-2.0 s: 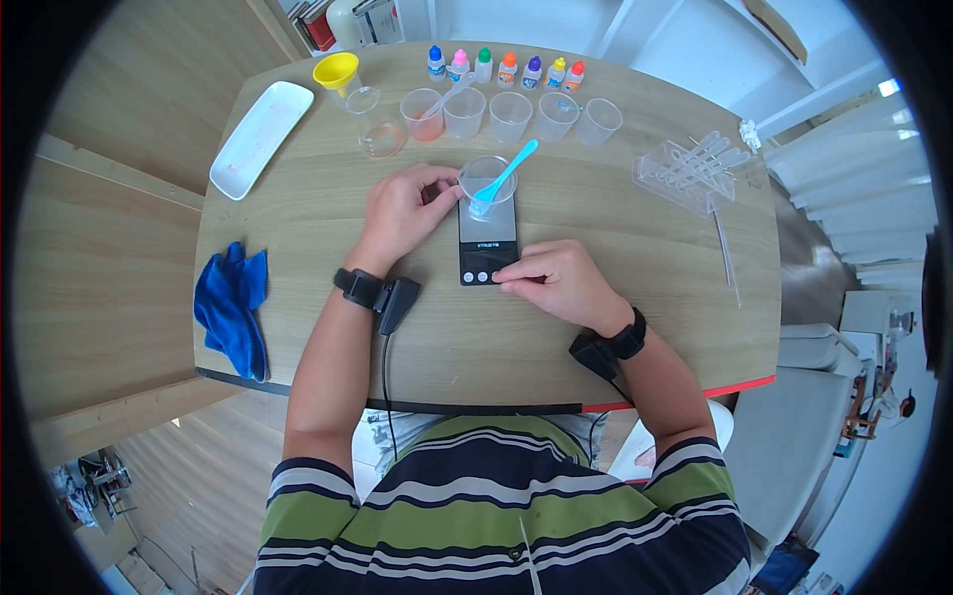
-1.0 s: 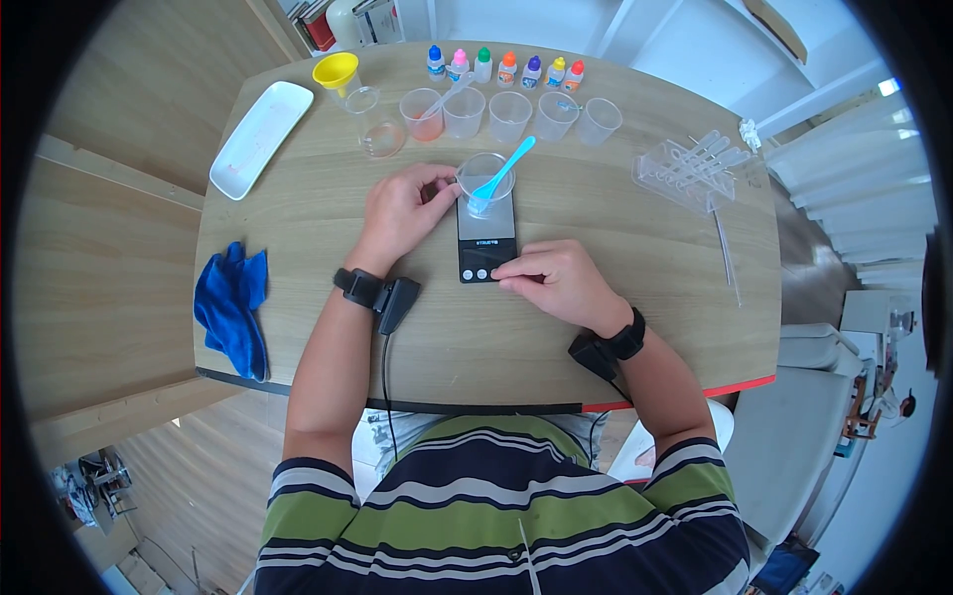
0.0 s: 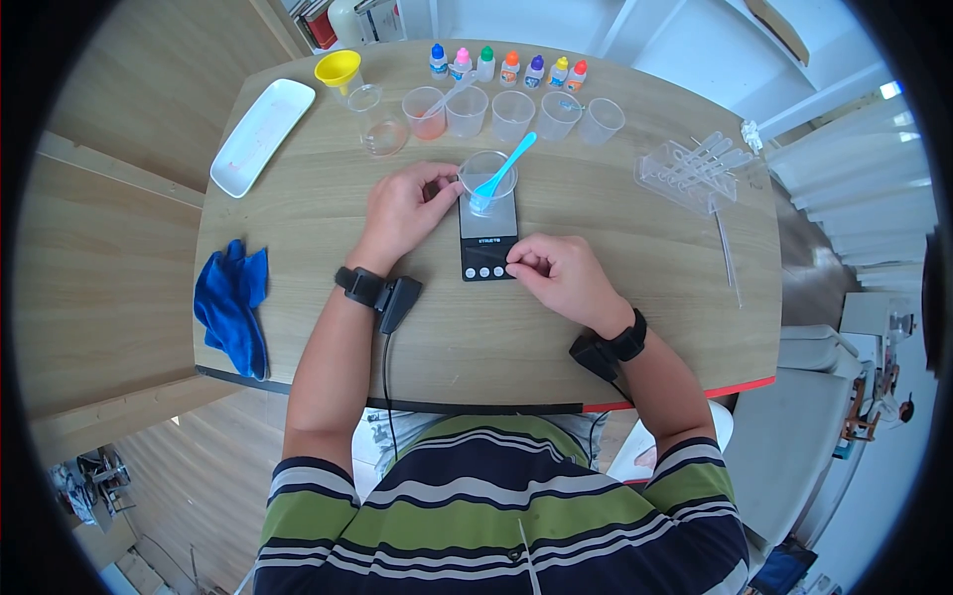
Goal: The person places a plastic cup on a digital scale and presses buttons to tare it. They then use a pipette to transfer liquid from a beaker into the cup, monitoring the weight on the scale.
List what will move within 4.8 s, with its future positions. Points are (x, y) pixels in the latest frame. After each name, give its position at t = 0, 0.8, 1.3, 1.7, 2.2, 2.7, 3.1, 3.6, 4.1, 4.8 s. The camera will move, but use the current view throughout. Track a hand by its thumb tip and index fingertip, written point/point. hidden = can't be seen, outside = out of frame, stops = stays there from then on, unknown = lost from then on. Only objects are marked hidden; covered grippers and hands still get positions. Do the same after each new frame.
right hand: (512, 268)/(515, 264) (512, 267)/(514, 261) (509, 277)/(500, 272) (508, 279)/(499, 273) (508, 277)/(499, 271) (511, 272)/(500, 268) (509, 273)/(500, 267) (502, 297)/(488, 279) (502, 287)/(485, 276) (513, 260)/(505, 256)

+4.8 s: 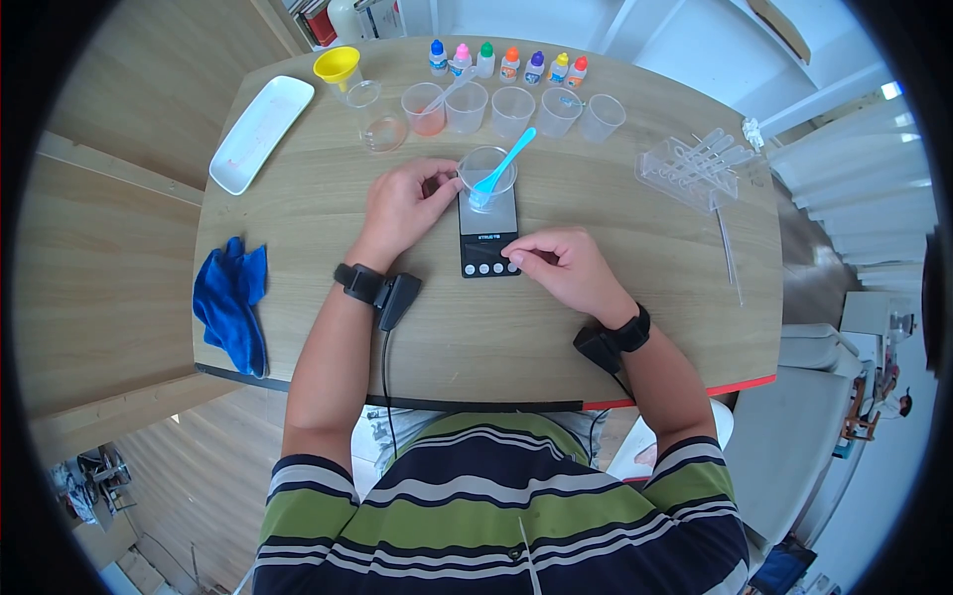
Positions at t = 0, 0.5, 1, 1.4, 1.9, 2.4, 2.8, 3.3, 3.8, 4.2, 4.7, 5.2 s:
right hand: (513, 257)/(505, 253) (514, 257)/(504, 254) (512, 257)/(505, 254) (512, 258)/(505, 254) (512, 259)/(505, 256) (512, 258)/(505, 255) (515, 264)/(505, 261) (509, 276)/(501, 273) (524, 265)/(513, 266) (520, 271)/(513, 269) (559, 209)/(541, 215) (560, 203)/(542, 208)

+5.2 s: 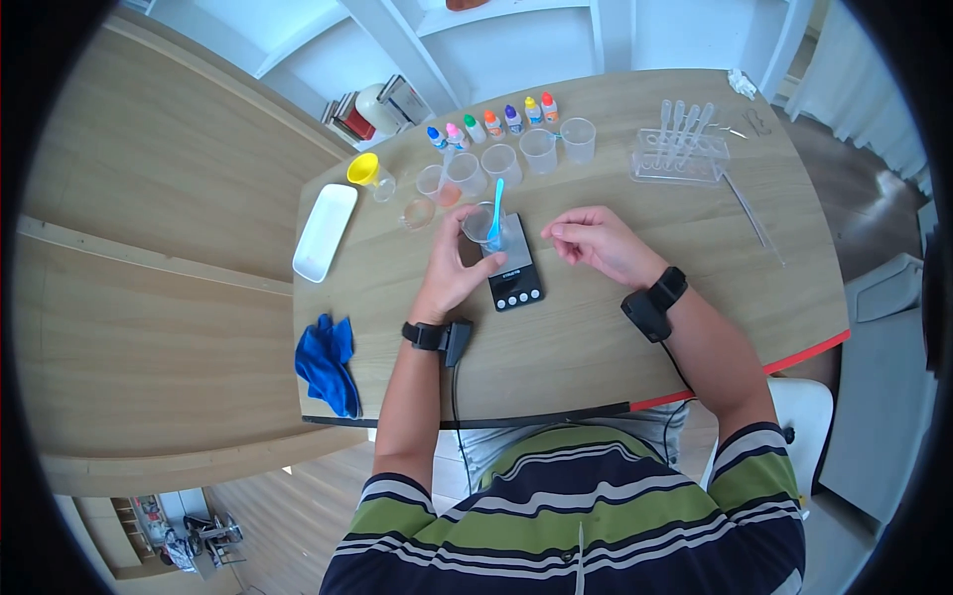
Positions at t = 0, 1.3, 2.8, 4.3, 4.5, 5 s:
clear plastic cup with blue spoon: (482, 228) (357, 250) stops
clear conical flask: (408, 205) (408, 205) (402, 210) (489, 235) stops
left hand: (501, 258)/(479, 210) (377, 244)/(356, 250) (421, 215)/(383, 214) (495, 235)/(478, 215) (496, 234)/(478, 213) (502, 259)/(477, 213)
right hand: (554, 228)/(542, 237) (555, 227)/(543, 237) (555, 228)/(543, 236) (552, 229)/(540, 239) (552, 229)/(540, 239) (534, 278)/(530, 275)

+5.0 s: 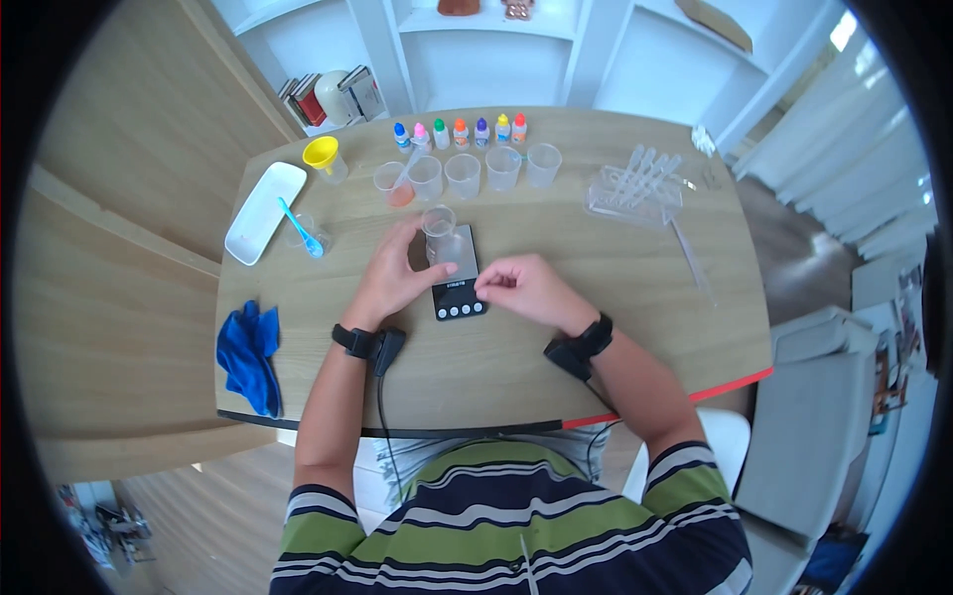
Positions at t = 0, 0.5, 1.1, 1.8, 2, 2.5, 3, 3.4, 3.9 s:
left hand: (451, 268)/(432, 218) (435, 278)/(422, 231) (435, 280)/(425, 232) unknown

